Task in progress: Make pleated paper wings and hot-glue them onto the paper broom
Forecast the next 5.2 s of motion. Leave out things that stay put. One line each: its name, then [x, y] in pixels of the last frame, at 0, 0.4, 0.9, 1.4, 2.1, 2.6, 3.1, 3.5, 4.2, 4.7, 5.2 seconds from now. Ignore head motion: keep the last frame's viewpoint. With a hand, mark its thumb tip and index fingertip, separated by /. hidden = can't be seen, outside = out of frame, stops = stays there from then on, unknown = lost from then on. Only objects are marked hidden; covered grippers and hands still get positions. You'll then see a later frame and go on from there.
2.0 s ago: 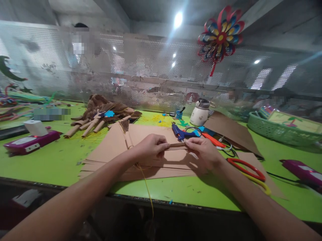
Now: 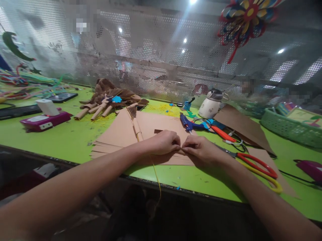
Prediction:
pleated brown paper strip: [181, 149] [181, 150] [181, 151] [182, 151] [184, 151] [184, 141] [184, 137] [186, 138] [186, 142] [185, 142] [186, 138]
left hand: [180, 148]/[179, 150] [178, 148]/[180, 150] [175, 148]/[178, 151] [174, 148]/[176, 153] [176, 153]/[175, 157] [182, 136]/[177, 145] [183, 137]/[177, 145] [187, 139]/[184, 146] [185, 145]/[182, 150] [179, 146]/[178, 149] [179, 140]/[176, 144]
right hand: [183, 150]/[183, 152] [185, 150]/[183, 151] [188, 149]/[185, 152] [192, 152]/[192, 155] [193, 157]/[193, 161] [193, 146]/[189, 147] [189, 140]/[183, 135] [188, 138]/[189, 143] [190, 141]/[191, 145] [192, 140]/[193, 144] [197, 135]/[198, 140]

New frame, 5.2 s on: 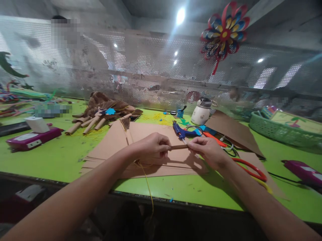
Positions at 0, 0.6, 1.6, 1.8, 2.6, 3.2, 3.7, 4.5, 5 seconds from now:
pleated brown paper strip: [179, 147] [181, 141] [178, 149] [177, 148] [182, 155] [184, 161] [176, 157] stops
left hand: [172, 150]/[170, 154] [171, 151]/[171, 154] [180, 146]/[184, 155] [179, 146]/[181, 154] [182, 155]/[182, 161] [178, 148]/[181, 149] unknown
right hand: [188, 144]/[190, 149] [188, 143]/[185, 138] [184, 148]/[181, 134] [186, 145]/[181, 135] [188, 156]/[182, 152] [187, 153]/[185, 153] [180, 158]/[177, 161] [178, 158]/[177, 161] [178, 157]/[179, 160]

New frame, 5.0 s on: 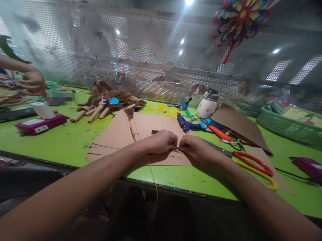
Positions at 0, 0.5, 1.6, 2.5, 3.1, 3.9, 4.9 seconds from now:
pleated brown paper strip: [178, 149] [178, 149] [179, 149] [182, 150] [180, 145] [180, 141] [180, 140]
left hand: [174, 147]/[174, 149] [171, 146]/[171, 149] [171, 149]/[168, 151] [174, 155]/[168, 155] [172, 153]/[170, 153] [178, 143]/[176, 147] [178, 141]/[173, 145]
right hand: [181, 147]/[182, 151] [185, 148]/[183, 151] [188, 152]/[188, 155] [192, 156]/[192, 162] [184, 140]/[181, 142] [183, 142]/[180, 139] [186, 141]/[187, 143]

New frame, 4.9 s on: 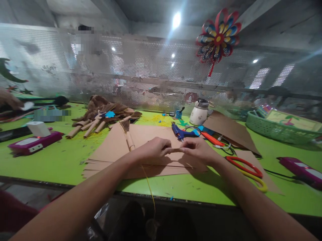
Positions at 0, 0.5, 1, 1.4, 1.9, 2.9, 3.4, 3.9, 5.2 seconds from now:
pleated brown paper strip: [176, 150] [176, 147] [178, 143] [181, 144] [184, 150] [174, 156] [175, 157] [176, 159] [178, 143]
left hand: [174, 151]/[169, 155] [175, 146]/[169, 155] [174, 147]/[174, 153] [175, 149]/[175, 155] [176, 141]/[177, 148] [173, 157]/[173, 157] [169, 158]/[169, 159] [171, 161]/[168, 162] [175, 145]/[177, 149]
right hand: [181, 150]/[182, 152] [183, 146]/[182, 145] [192, 138]/[182, 135] [194, 146]/[182, 137] [182, 146]/[183, 151] [174, 157]/[174, 160] [182, 159]/[183, 162] unknown

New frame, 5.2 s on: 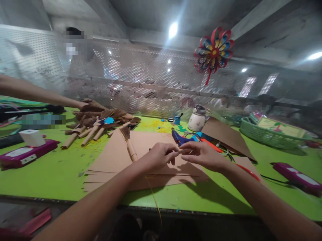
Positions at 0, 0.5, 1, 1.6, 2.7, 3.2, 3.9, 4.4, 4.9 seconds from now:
pleated brown paper strip: [182, 151] [184, 153] [183, 152] [183, 152] [182, 158] [181, 157] [183, 149] [183, 153] [182, 153]
left hand: [179, 154]/[181, 157] [180, 155]/[180, 160] [180, 154]/[182, 155] [180, 154]/[179, 155] [182, 160]/[181, 163] [174, 159]/[173, 165] [177, 150]/[177, 154] [181, 154]/[179, 161] [181, 153]/[177, 160]
right hand: [184, 156]/[180, 150] [189, 157]/[182, 147] [187, 156]/[184, 151] [189, 154]/[185, 152] [186, 158]/[184, 161] [187, 158]/[188, 164] [191, 152]/[187, 148] [187, 158]/[182, 150] [187, 158]/[182, 146]

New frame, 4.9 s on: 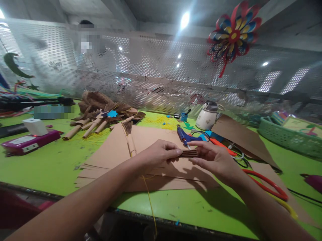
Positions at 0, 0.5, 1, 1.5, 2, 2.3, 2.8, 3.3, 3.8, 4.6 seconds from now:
pleated brown paper strip: [186, 153] [185, 154] [186, 157] [184, 153] [183, 153] [183, 154] [188, 152] [184, 165] [184, 165] [184, 161]
pleated brown paper strip: [154, 148] [154, 148] [154, 148] [154, 148] [154, 148] [154, 148] [154, 148] [162, 149] [166, 148] [182, 150]
left hand: [185, 153]/[179, 162] [184, 153]/[178, 160] [185, 157]/[182, 159] [184, 160]/[181, 156] [184, 162]/[179, 157] [183, 163]/[179, 159] [171, 133]/[168, 141] [157, 150]/[156, 149] [159, 149]/[159, 150] [178, 155]/[180, 144]
right hand: [192, 160]/[187, 146] [196, 154]/[190, 144] [192, 154]/[188, 149] [193, 152]/[191, 147] [193, 151]/[192, 148] [193, 151]/[192, 149] [196, 149]/[194, 147] [190, 161]/[187, 159] [190, 158]/[187, 159] [193, 148]/[190, 147]

